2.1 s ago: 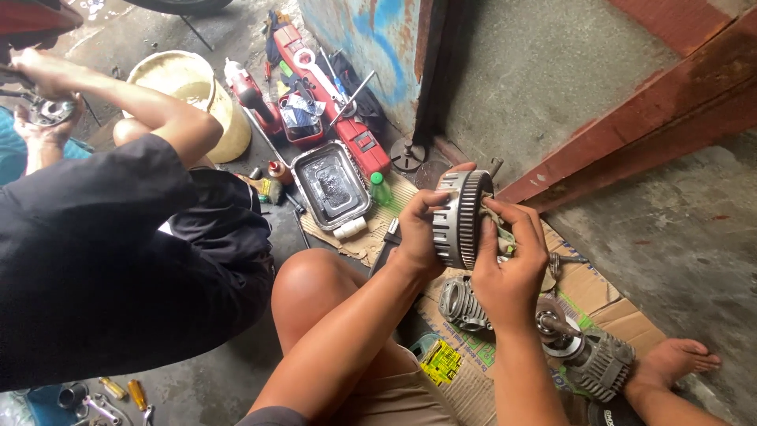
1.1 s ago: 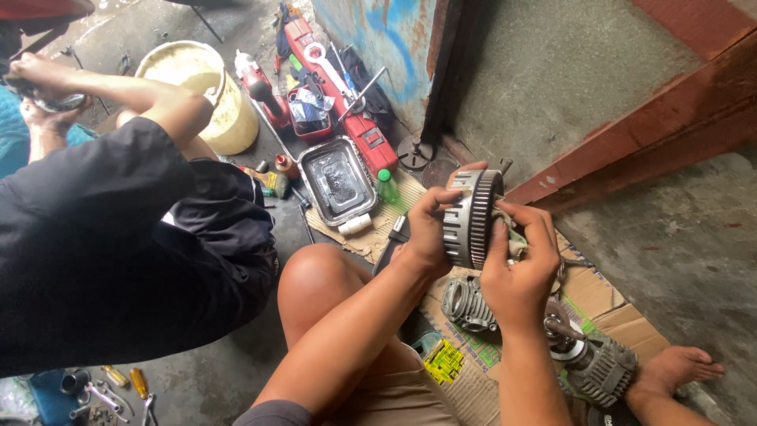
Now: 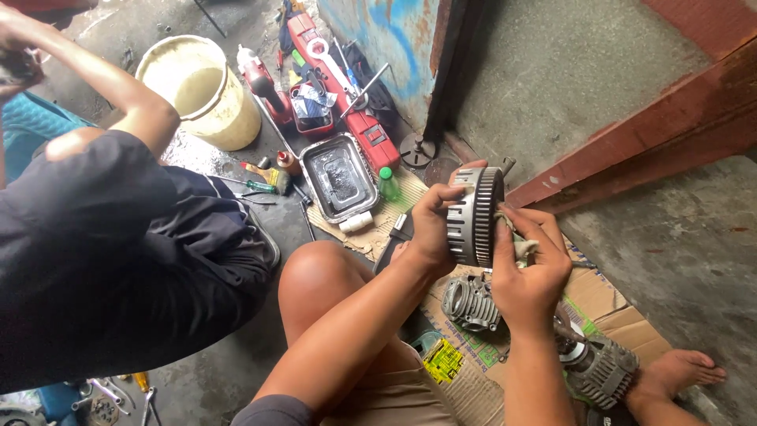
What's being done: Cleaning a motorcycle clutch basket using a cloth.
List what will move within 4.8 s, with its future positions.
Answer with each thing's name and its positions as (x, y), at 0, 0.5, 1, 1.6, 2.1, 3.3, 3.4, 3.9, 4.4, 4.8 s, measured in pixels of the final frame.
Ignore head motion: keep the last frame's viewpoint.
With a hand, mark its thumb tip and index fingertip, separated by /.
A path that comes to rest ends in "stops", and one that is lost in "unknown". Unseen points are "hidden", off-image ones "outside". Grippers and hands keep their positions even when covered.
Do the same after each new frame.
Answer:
toothed metal clutch basket: (474, 217) (472, 217) (472, 219) (479, 226) (478, 219) (451, 207) (457, 210) (451, 207) (446, 202) (453, 203)
dirty beige cloth: (517, 243) (515, 243) (515, 246) (524, 242) (519, 242) (494, 223) (508, 225) (503, 235) (499, 227) (507, 218)
left hand: (457, 164)/(487, 180) (455, 172)/(483, 179) (454, 171)/(483, 181) (467, 197)/(491, 166) (462, 173)/(490, 182) (430, 163)/(455, 166) (442, 168)/(466, 168) (433, 180)/(445, 151) (423, 180)/(437, 143) (432, 186)/(445, 138)
right hand: (501, 221)/(497, 209) (497, 222)/(492, 211) (497, 225)/(492, 214) (507, 222)/(503, 211) (502, 221)/(497, 204) (481, 215)/(469, 206) (494, 204)/(478, 193) (477, 218)/(476, 210) (478, 208)/(476, 210) (480, 200)/(460, 213)

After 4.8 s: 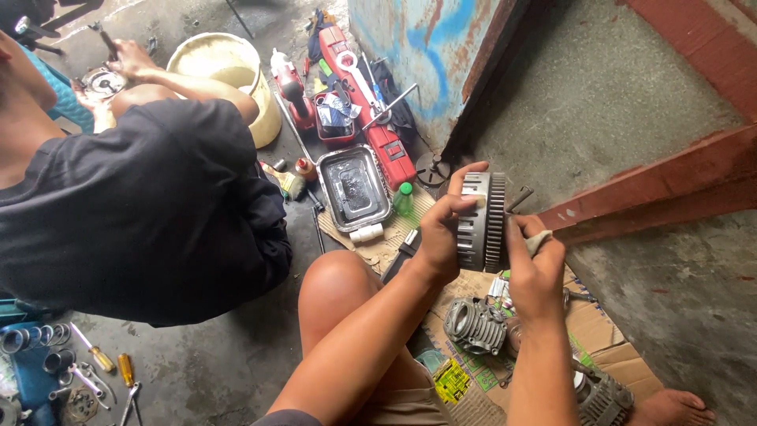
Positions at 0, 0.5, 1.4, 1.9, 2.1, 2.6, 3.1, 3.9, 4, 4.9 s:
toothed metal clutch basket: (483, 221) (489, 224) (494, 228) (485, 224) (477, 218) (480, 219) (474, 214) (467, 210) (470, 213) (482, 227)
dirty beige cloth: (535, 243) (535, 245) (537, 247) (532, 246) (524, 245) (525, 244) (525, 246) (513, 241) (516, 243) (534, 223)
left hand: (467, 203)/(481, 159) (478, 207)/(492, 161) (482, 207)/(496, 167) (471, 199)/(486, 166) (459, 193)/(475, 163) (461, 194)/(474, 162) (454, 190)/(470, 160) (432, 191)/(471, 151) (434, 196)/(474, 154) (454, 203)/(494, 166)
right hand: (510, 222)/(488, 232) (512, 226)/(494, 240) (516, 229)/(498, 242) (510, 227)/(496, 233) (506, 229)/(497, 228) (508, 230)/(500, 225) (504, 229)/(500, 224) (487, 229)/(484, 219) (488, 229)/(486, 219) (508, 193)/(502, 191)

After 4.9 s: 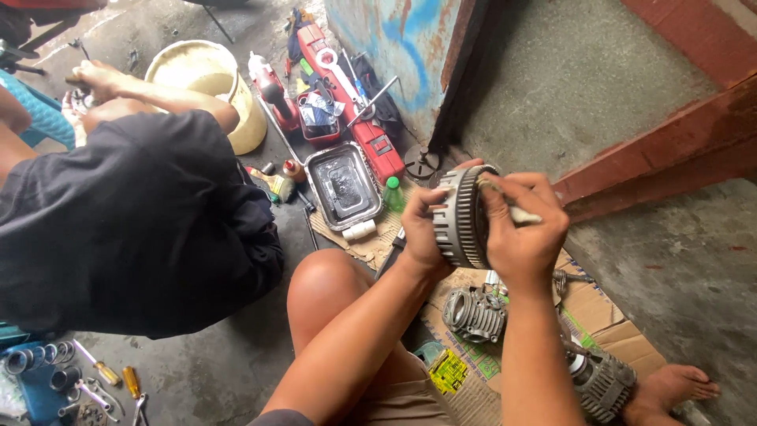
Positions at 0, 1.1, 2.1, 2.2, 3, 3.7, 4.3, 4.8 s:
toothed metal clutch basket: (466, 218) (463, 214) (471, 210) (471, 209) (519, 229) (512, 222) (515, 223) (504, 239)
dirty beige cloth: (513, 209) (502, 201) (519, 217) (522, 236) (542, 259) (593, 247) (600, 257) (575, 263)
left hand: (435, 197)/(473, 156) (429, 172)/(458, 183) (434, 172)/(475, 165) (434, 174)/(475, 168) (490, 180)/(526, 194) (474, 190)/(530, 167) (482, 187)/(531, 170) (478, 203)/(511, 205)
right hand: (485, 182)/(480, 180) (477, 179)/(475, 181) (499, 198)/(497, 202) (505, 218)/(497, 217) (516, 236)/(517, 231) (580, 236)/(594, 222) (601, 270)/(607, 252) (557, 268)/(559, 258)

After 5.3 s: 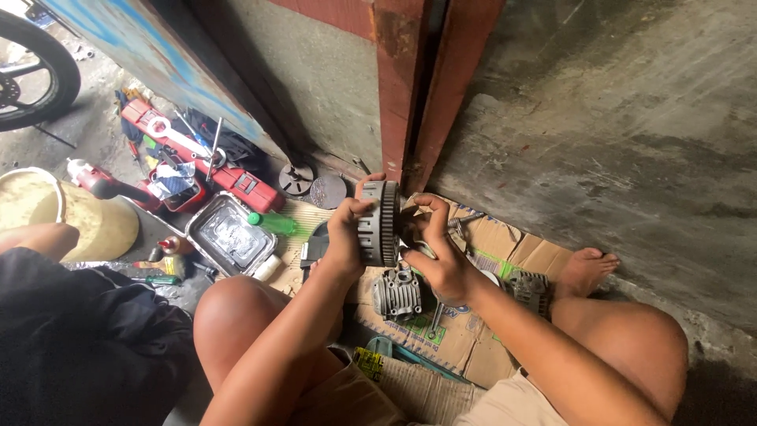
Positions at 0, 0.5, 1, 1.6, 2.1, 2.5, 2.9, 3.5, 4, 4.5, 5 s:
toothed metal clutch basket: (381, 224) (405, 208) (403, 206) (392, 203) (396, 205) (381, 193) (408, 219) (403, 210) (407, 217) stops
dirty beige cloth: (422, 230) (442, 213) (427, 209) (488, 188) (421, 212) (410, 207) (419, 242) (476, 195) (467, 196) (452, 202) (471, 185)
left hand: (363, 208)/(380, 173) (373, 170)/(398, 168) (356, 178)/(413, 180) (333, 177)/(401, 173) (339, 178)/(405, 178) (327, 166)/(393, 166) (369, 194)/(409, 195) (354, 188)/(402, 181) (372, 197)/(408, 201) (373, 195)/(406, 201) (382, 198)/(412, 207)
right hand: (406, 253)/(413, 208) (428, 214)/(441, 187) (432, 224)/(436, 197) (499, 205)/(519, 184) (418, 247)/(403, 213) (398, 283)/(387, 231) (412, 270)/(403, 211) (472, 191)/(488, 188) (474, 202)/(474, 197) (455, 213)/(461, 221) (481, 198)/(484, 190)

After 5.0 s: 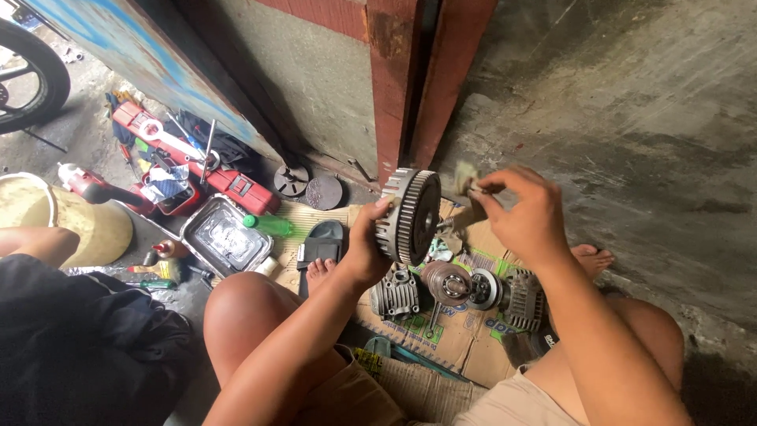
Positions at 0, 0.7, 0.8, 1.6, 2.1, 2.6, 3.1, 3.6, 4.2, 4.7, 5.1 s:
toothed metal clutch basket: (408, 217) (403, 214) (404, 212) (400, 212) (399, 210) (403, 213) (412, 219) (403, 208) (403, 206) (400, 214) (385, 203)
dirty beige cloth: (466, 183) (490, 229) (498, 239) (498, 236) (481, 177) (400, 220) (395, 257) (395, 242) (407, 240) (419, 216) (400, 197)
left hand: (379, 200)/(409, 207) (374, 188)/(402, 196) (373, 189)/(404, 197) (368, 191)/(399, 194) (357, 192)/(399, 188) (361, 187)/(411, 182) (392, 206)/(397, 232) (375, 196)/(389, 222) (388, 201)/(408, 198) (378, 204)/(401, 207) (345, 186)/(389, 186)
right hand: (477, 196)/(480, 187) (482, 204)/(486, 181) (492, 213)/(498, 180) (508, 243)/(516, 217) (495, 179)/(502, 172) (419, 274)/(403, 252) (429, 230)/(439, 181) (420, 238)/(422, 188) (417, 224)/(398, 189) (417, 222)/(404, 185) (400, 244)/(388, 218)

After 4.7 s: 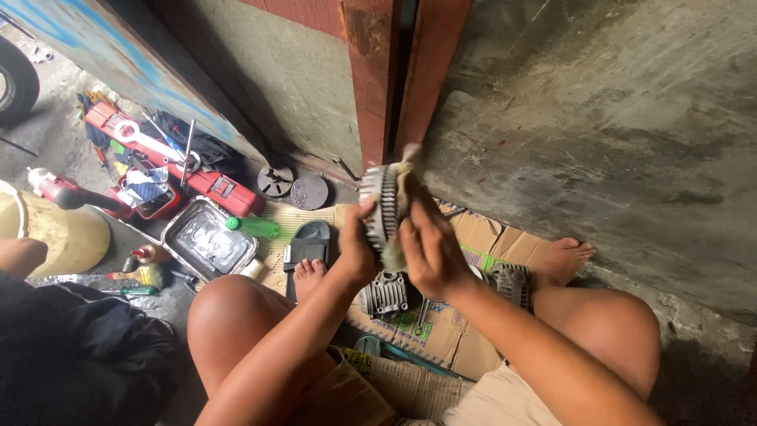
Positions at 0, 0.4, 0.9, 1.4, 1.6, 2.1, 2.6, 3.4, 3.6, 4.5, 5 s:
toothed metal clutch basket: (384, 208) (369, 198) (377, 202) (379, 196) (365, 190) (383, 208) (382, 204) (388, 208) (393, 212) (387, 209) (392, 217)
dirty beige cloth: (403, 211) (384, 191) (397, 183) (410, 175) (409, 177) (404, 184) (424, 202) (414, 238) (430, 224) (426, 209) (423, 235)
left hand: (362, 199)/(386, 201) (327, 181)/(373, 180) (347, 178)/(383, 183) (334, 178)/(379, 170) (312, 175)/(365, 161) (348, 183)/(386, 187) (331, 185)/(385, 173) (336, 191)/(384, 177) (353, 200)/(391, 192) (355, 195)/(384, 195) (373, 208)/(396, 192)
right hand: (401, 217)/(387, 179) (384, 240)/(371, 214) (401, 229)/(384, 214) (412, 200)/(407, 182) (409, 221)/(399, 205) (399, 218)/(389, 192) (437, 197)/(425, 180) (425, 235)/(405, 215) (443, 213)/(422, 205) (448, 212)/(435, 189) (416, 262)/(425, 193)

